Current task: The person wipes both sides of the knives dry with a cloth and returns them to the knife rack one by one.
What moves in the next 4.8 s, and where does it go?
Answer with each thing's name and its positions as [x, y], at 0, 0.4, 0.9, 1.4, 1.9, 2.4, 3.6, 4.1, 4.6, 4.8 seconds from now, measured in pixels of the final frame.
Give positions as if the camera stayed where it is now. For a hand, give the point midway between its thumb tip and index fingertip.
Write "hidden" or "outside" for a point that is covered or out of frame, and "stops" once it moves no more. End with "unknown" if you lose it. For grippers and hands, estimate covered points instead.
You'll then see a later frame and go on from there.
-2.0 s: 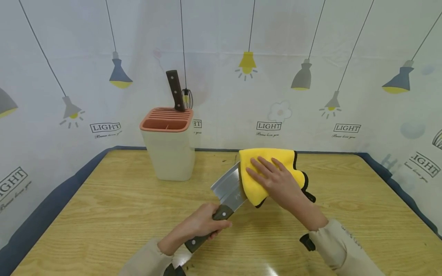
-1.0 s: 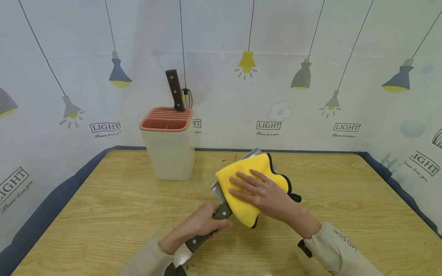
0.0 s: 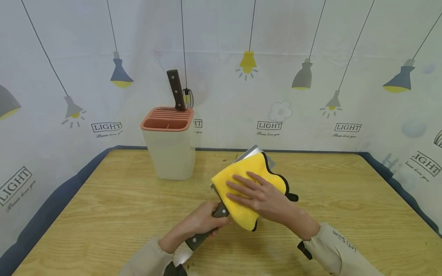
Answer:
yellow cloth with black trim: [248, 189] [252, 184] [260, 177] [268, 173] [275, 169] [278, 168] [260, 180] [251, 186] stops
right hand: [235, 193] [242, 187] [248, 178] [254, 172] [261, 169] [263, 168] [247, 181] [240, 188] stops

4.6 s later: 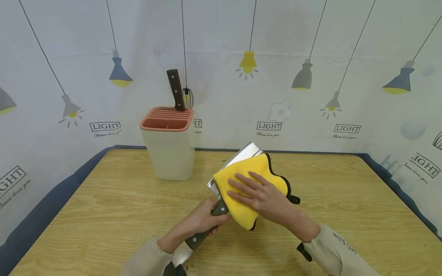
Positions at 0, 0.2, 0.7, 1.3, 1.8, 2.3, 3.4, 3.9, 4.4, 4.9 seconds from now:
yellow cloth with black trim: [249, 189] [251, 187] [260, 179] [273, 172] [275, 172] [276, 172] [258, 183] [251, 187] stops
right hand: [237, 190] [238, 188] [248, 180] [259, 171] unknown

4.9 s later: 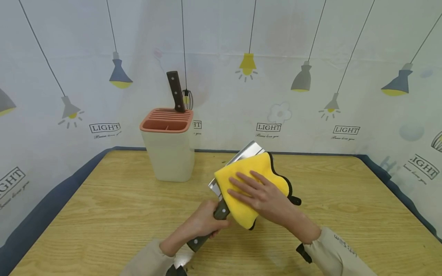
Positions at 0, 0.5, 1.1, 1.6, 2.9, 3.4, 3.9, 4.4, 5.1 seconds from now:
steel cleaver with dark handle: [230, 192] [231, 194] [231, 196] [231, 194] [235, 185] [233, 183] [234, 184] stops
yellow cloth with black trim: [251, 187] [260, 179] [274, 172] [284, 165] [271, 168] [256, 180] [253, 182] [249, 186] [249, 183]
left hand: [227, 218] [225, 217] [223, 220] [223, 218] [234, 199] [233, 197] [233, 200] [230, 204] [229, 205]
right hand: [238, 189] [248, 181] [260, 171] [270, 164] [257, 165] [242, 177] [240, 184] [236, 189] [235, 184]

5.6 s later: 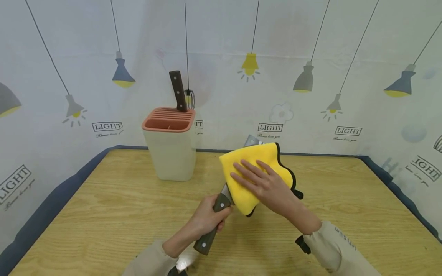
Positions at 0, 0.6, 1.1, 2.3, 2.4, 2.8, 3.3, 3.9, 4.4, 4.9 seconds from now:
yellow cloth with black trim: [256, 175] [268, 164] [275, 161] [262, 175] [261, 175] [254, 182] [250, 187] [252, 184] [255, 178] [262, 171]
right hand: [244, 175] [254, 164] [261, 160] [249, 174] [248, 175] [240, 182] [236, 189] [238, 186] [245, 179] [251, 173]

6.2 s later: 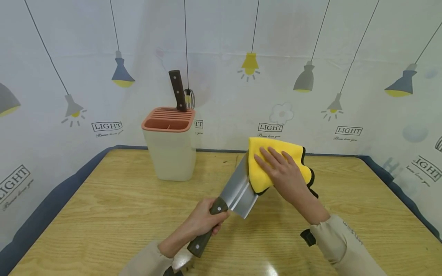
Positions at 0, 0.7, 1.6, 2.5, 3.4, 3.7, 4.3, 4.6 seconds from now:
yellow cloth with black trim: [278, 163] [267, 172] [254, 186] [250, 191] [256, 184] [260, 181] [266, 175] [269, 171]
right hand: [262, 163] [252, 171] [243, 187] [237, 195] [244, 185] [248, 181] [254, 175] [257, 172]

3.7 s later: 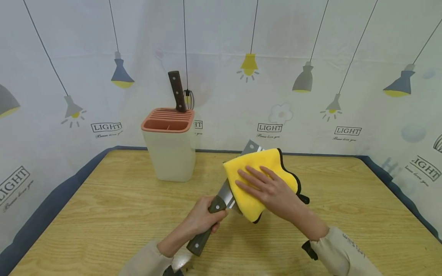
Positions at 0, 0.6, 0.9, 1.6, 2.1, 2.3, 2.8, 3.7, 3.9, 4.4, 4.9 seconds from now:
yellow cloth with black trim: [259, 181] [265, 175] [268, 172] [278, 166] [282, 165] [280, 166] [268, 173] [251, 189] [249, 191] [250, 190] [254, 184]
right hand: [248, 182] [253, 175] [256, 172] [264, 166] [266, 165] [264, 165] [254, 172] [239, 191] [235, 193] [237, 193] [242, 186]

